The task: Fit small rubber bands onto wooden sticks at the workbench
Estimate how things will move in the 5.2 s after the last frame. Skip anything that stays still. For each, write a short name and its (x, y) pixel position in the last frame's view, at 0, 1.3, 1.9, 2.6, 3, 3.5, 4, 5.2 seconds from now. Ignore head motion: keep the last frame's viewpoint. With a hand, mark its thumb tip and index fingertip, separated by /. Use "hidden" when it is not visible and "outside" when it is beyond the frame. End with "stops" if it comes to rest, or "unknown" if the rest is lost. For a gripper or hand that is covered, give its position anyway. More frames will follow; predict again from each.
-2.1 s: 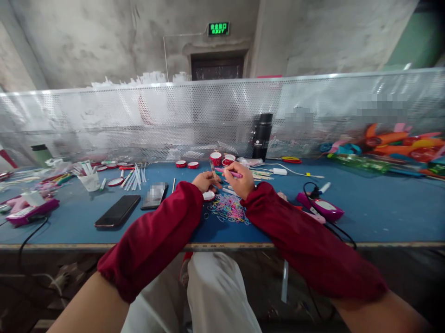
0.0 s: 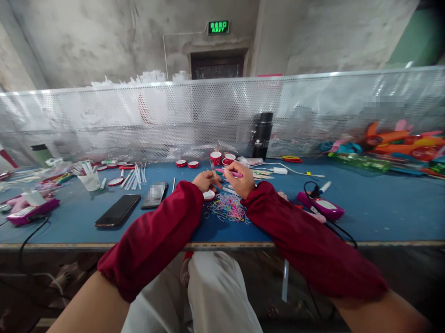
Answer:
left hand: (220, 179)/(221, 179) (220, 180)/(221, 181) (219, 181)/(221, 181) (219, 181)/(221, 181) (219, 181)/(221, 182) (219, 178)/(220, 180) (220, 173)/(222, 175) (222, 166)/(225, 170)
right hand: (226, 171)/(227, 175) (227, 170)/(228, 175) (226, 171)/(227, 175) (224, 173)/(225, 176) (225, 172)/(225, 175) (231, 165)/(225, 163) (224, 173)/(224, 171) (226, 170)/(228, 169)

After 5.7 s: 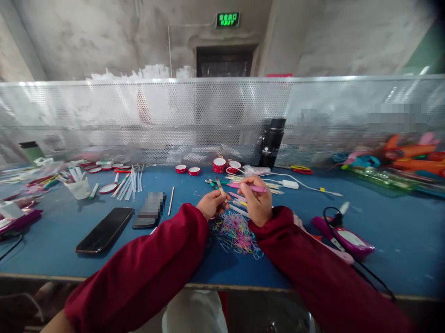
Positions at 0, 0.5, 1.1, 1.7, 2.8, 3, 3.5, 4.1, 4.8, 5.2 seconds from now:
pink pen-shaped tool: (248, 187) (241, 190) stops
right hand: (244, 182)/(241, 185) (233, 188)/(236, 190) stops

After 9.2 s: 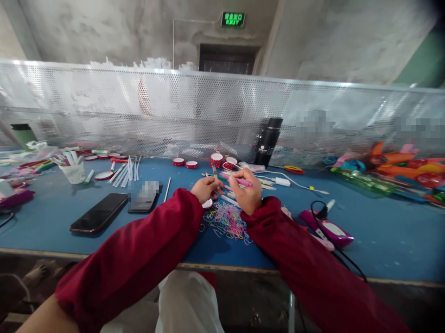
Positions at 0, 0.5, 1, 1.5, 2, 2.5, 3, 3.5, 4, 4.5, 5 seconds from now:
pink pen-shaped tool: (237, 179) (242, 176) (236, 176) (241, 175) (239, 177) (246, 176) (235, 180) (236, 178) (234, 179) (236, 178) (238, 178)
thin wooden stick: (215, 175) (215, 174) (220, 175) (224, 176) (220, 176) (214, 175) stops
left hand: (221, 181)/(223, 185) (221, 180)/(223, 184) (225, 184)/(224, 190) (227, 183)/(224, 181) (229, 185)/(227, 184) (220, 182)/(224, 185) (225, 185)/(224, 189) stops
right hand: (231, 176)/(232, 179) (236, 173)/(232, 170) (224, 179)/(228, 171) (227, 176)/(234, 171) (226, 179)/(231, 174) (244, 169)/(234, 168) (229, 177)/(229, 179) (231, 176)/(230, 178) (230, 177)/(230, 179) (231, 176)/(230, 178) (233, 175)/(231, 177)

